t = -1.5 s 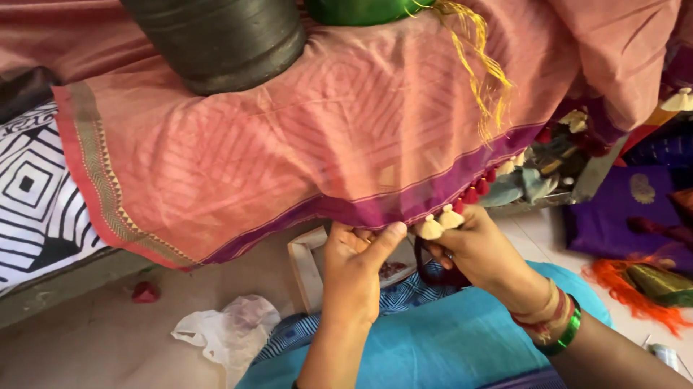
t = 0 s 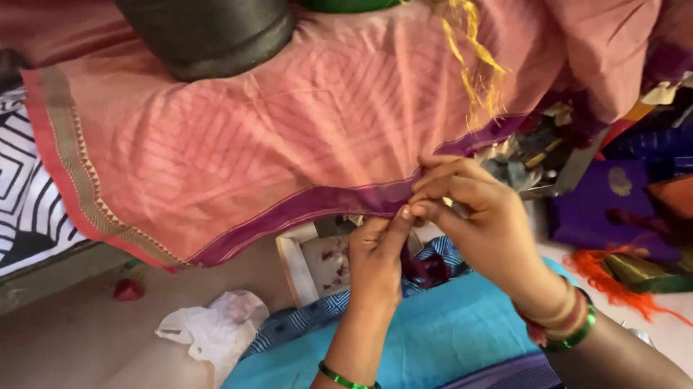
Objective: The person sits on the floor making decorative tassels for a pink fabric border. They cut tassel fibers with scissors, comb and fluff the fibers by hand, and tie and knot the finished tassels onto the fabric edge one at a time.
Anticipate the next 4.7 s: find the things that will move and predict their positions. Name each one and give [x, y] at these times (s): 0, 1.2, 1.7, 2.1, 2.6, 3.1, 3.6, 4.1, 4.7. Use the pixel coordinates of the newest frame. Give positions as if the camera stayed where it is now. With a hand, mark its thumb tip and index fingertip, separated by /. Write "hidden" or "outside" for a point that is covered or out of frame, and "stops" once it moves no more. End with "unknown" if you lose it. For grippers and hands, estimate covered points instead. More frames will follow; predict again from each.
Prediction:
maroon thread bundle: [428, 269] [512, 112] [550, 155] [557, 318] [420, 240] [407, 239] [430, 290] [433, 301] [444, 302]
left hand: [406, 210]/[420, 217] [386, 206]/[405, 203] [383, 203]/[398, 201] [403, 246]/[405, 231] [402, 241]/[407, 221] [400, 229]/[415, 235] [396, 229]/[395, 217] [402, 215]/[410, 220] [390, 242]/[404, 219]
right hand: [423, 207]/[424, 194] [666, 93]/[665, 94] unknown

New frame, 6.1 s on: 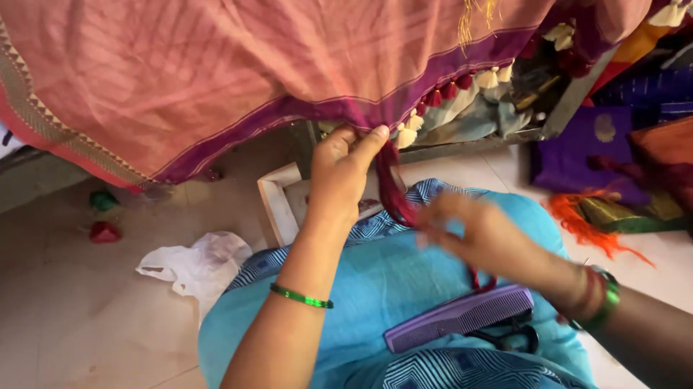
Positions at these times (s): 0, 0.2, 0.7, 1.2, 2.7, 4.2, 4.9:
maroon thread bundle: [395, 200] [410, 215] [424, 207] [431, 218] [374, 167] [402, 169] [401, 181]
purple comb: [459, 319] [443, 320] [458, 317] [472, 148] [457, 168] hidden hidden
left hand: [382, 128]/[386, 131] [380, 126]/[387, 124] [376, 124]/[385, 131] [382, 133]/[394, 140] [372, 139]/[385, 146] [392, 155]/[386, 152] [395, 150]/[401, 151]
right hand: [427, 240]/[423, 228] [459, 319]/[451, 313] [489, 311]/[472, 293] [479, 169]/[440, 145] [464, 177]/[423, 168] [402, 146]/[397, 154] [532, 21]/[545, 9]

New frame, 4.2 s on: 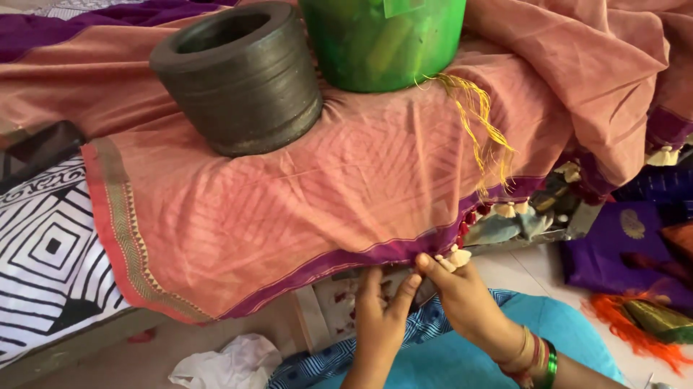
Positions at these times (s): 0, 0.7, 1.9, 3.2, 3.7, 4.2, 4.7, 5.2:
maroon thread bundle: [424, 283] [424, 294] [417, 288] [409, 272] [413, 278] stops
single gold thread: hidden [510, 174] [440, 269] [428, 303] [417, 301] [417, 300] [421, 301] [412, 297]
left hand: [415, 274]/[409, 268] [417, 265]/[423, 264] [401, 260]/[409, 262] stops
right hand: [423, 258]/[418, 265] [526, 177]/[535, 169] [498, 278]/[484, 265] [464, 320]/[450, 300] [439, 302]/[427, 310] [439, 311]/[429, 311] [451, 317]/[442, 314] [422, 310]/[421, 289]

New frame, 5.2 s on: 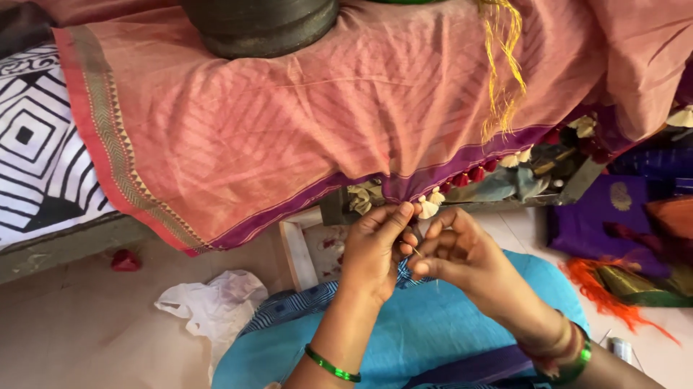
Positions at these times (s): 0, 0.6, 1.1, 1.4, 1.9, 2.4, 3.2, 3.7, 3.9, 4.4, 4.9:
maroon thread bundle: [416, 232] [392, 271] [390, 242] [388, 225] [371, 250] [379, 245] [374, 247] [388, 231] [394, 233] [413, 225] [415, 225]
single gold thread: [416, 252] [408, 215] [391, 217] [399, 213] [407, 219] [403, 216] [389, 218] [410, 215] [415, 218] stops
left hand: [406, 208]/[415, 211] [418, 222]/[420, 224] [393, 216]/[391, 209] [401, 218]/[404, 219] [402, 224]/[401, 220] [408, 223]/[406, 222] [404, 224]/[396, 223] [408, 221]/[406, 216] [414, 225]/[406, 220] [405, 223]/[400, 219] [420, 222]/[413, 223]
right hand: [425, 265]/[426, 245] [415, 202]/[403, 195] [395, 194]/[386, 189] [406, 214]/[401, 202] [445, 243]/[415, 230] [409, 214]/[395, 204] [400, 211]/[386, 208] [422, 215]/[420, 208] [426, 217]/[421, 219] [419, 217]/[420, 222] [421, 214]/[422, 212]

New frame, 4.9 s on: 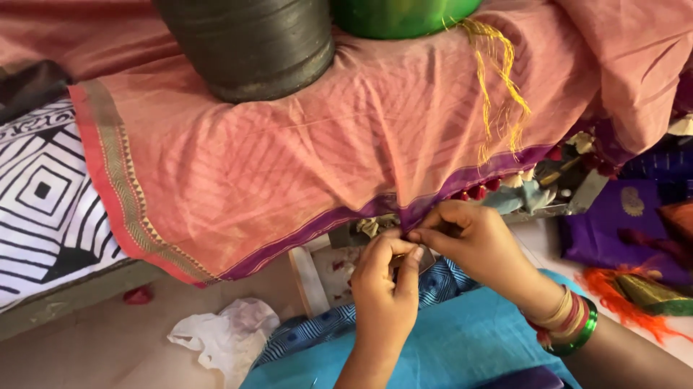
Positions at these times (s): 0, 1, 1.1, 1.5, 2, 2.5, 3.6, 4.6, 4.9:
single gold thread: [413, 244] [406, 242] [412, 245] [418, 236] [416, 234] [411, 245] [410, 239] [424, 239] [427, 254]
left hand: [417, 247]/[410, 247] [409, 252]/[406, 249] [414, 252]/[412, 250] [422, 268]/[421, 261] [395, 249]/[401, 218] [392, 235]/[389, 236] [409, 249]/[408, 244] [404, 238]/[403, 241] [421, 265]/[420, 261]
right hand: [419, 237]/[420, 234] [424, 256]/[410, 237] [428, 252]/[420, 236] [429, 230]/[427, 223] [429, 250]/[426, 246] [443, 247]/[421, 239] [423, 249]/[414, 231] [447, 233]/[451, 234] [448, 282]/[443, 275]

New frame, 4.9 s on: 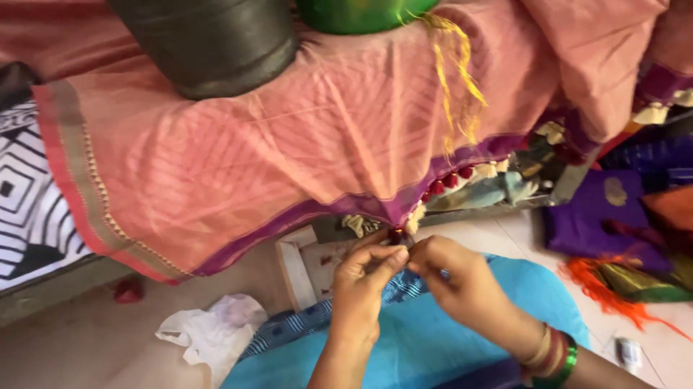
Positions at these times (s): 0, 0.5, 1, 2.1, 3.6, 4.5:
maroon thread bundle: [396, 240] [396, 240] [396, 240] [392, 247] [392, 238] [385, 275]
black-handled scissors: hidden outside outside [498, 313] [445, 242] outside
single gold thread: [403, 243] [384, 245] [390, 246] [381, 249] hidden hidden
left hand: [398, 254]/[397, 250] [386, 262]/[384, 262] [399, 265]/[393, 265] [370, 259]/[370, 261] [387, 239]/[396, 237] [383, 225]/[411, 228]
right hand: [423, 269]/[418, 263] outside outside [537, 360]/[543, 343] [492, 280]/[487, 229] [432, 324]/[409, 287]

